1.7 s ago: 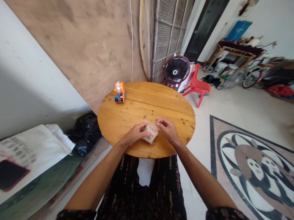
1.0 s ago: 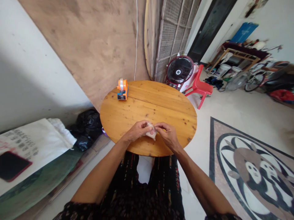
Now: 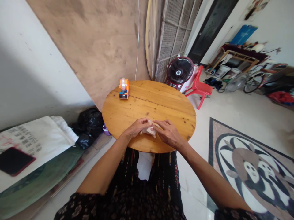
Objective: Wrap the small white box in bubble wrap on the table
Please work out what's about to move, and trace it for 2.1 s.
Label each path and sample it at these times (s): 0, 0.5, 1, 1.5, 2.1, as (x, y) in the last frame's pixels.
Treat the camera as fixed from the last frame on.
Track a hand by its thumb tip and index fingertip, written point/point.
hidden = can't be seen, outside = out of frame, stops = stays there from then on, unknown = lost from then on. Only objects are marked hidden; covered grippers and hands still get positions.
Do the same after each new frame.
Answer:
small white box in bubble wrap: (150, 130) (151, 128) (153, 127) (155, 127) (152, 122)
left hand: (153, 124)/(153, 126) (153, 123)/(153, 123) (153, 123)/(153, 123) (156, 122)/(155, 124) (149, 127)/(150, 113)
right hand: (158, 130)/(152, 128) (159, 134)/(152, 131) (160, 135)/(162, 123) (154, 132)/(159, 119) (154, 128)/(157, 116)

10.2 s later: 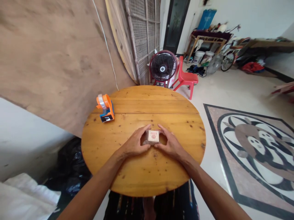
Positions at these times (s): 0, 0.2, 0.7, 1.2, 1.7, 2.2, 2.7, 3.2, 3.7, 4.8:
right hand: (155, 145)/(158, 125) (155, 146)/(158, 125) (163, 151)/(162, 134) (154, 144)/(152, 136) (155, 137)/(153, 137) (158, 141)/(157, 134) (154, 138)/(152, 136) (155, 137)/(152, 137) (154, 138)/(152, 140) (157, 140)/(153, 125)

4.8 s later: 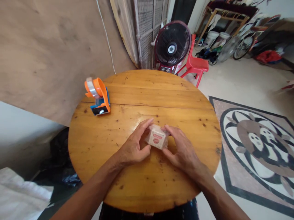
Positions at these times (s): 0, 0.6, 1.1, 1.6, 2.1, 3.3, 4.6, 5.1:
small white box in bubble wrap: (157, 138) (155, 137) (145, 127) (148, 130) (145, 133) (146, 131) (147, 133) (148, 135)
left hand: (151, 148)/(153, 120) (150, 142)/(149, 117) (141, 133)/(137, 111) (143, 133)/(146, 120) (145, 135)/(145, 124) (148, 138)/(148, 123) (150, 139)/(148, 126) (149, 139)/(149, 127)
right hand: (166, 145)/(164, 127) (166, 144)/(161, 127) (154, 134)/(147, 122) (154, 136)/(150, 120) (152, 139)/(146, 123) (154, 136)/(151, 132) (154, 135)/(152, 134) (154, 132)/(154, 135)

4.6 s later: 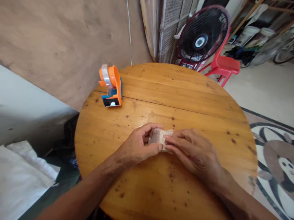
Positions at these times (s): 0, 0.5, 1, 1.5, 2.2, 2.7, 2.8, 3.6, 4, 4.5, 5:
small white box in bubble wrap: (161, 139) (162, 142) (163, 145) (163, 144) (163, 145) (161, 146) (161, 145) (161, 147) (161, 144) stops
left hand: (164, 148)/(163, 131) (163, 149)/(164, 131) (160, 149)/(165, 129) (164, 145)/(167, 129) (165, 139)/(165, 140) (165, 141)/(164, 139) (164, 143)/(164, 138) (164, 138)/(162, 140) (163, 142)/(164, 130) (163, 155)/(167, 124) (160, 155)/(165, 120)
right hand: (171, 145)/(168, 143) (170, 141)/(170, 143) (172, 141)/(173, 147) (171, 135)/(172, 143) (171, 142)/(171, 139) (168, 139)/(167, 141) (168, 138)/(168, 141) (165, 141)/(165, 137) (166, 137)/(167, 140) (166, 138)/(168, 138) (168, 130)/(171, 132)

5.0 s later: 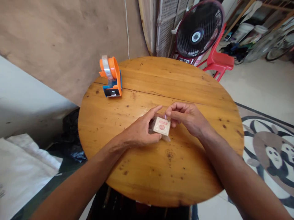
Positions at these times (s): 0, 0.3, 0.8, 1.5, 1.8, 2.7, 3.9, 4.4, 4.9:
small piece of clear tape: (165, 116) (167, 115) (166, 113) (167, 109) stops
left hand: (159, 136)/(164, 106) (160, 138)/(163, 107) (162, 116)/(162, 105) (165, 108)/(165, 111) stops
right hand: (166, 113)/(168, 115) (169, 109)/(171, 112) (172, 108)/(173, 111) (174, 100)/(171, 106) (171, 105)/(170, 105) (167, 106)/(169, 107) (173, 112)/(164, 110) (175, 111)/(165, 111) (169, 107)/(169, 107)

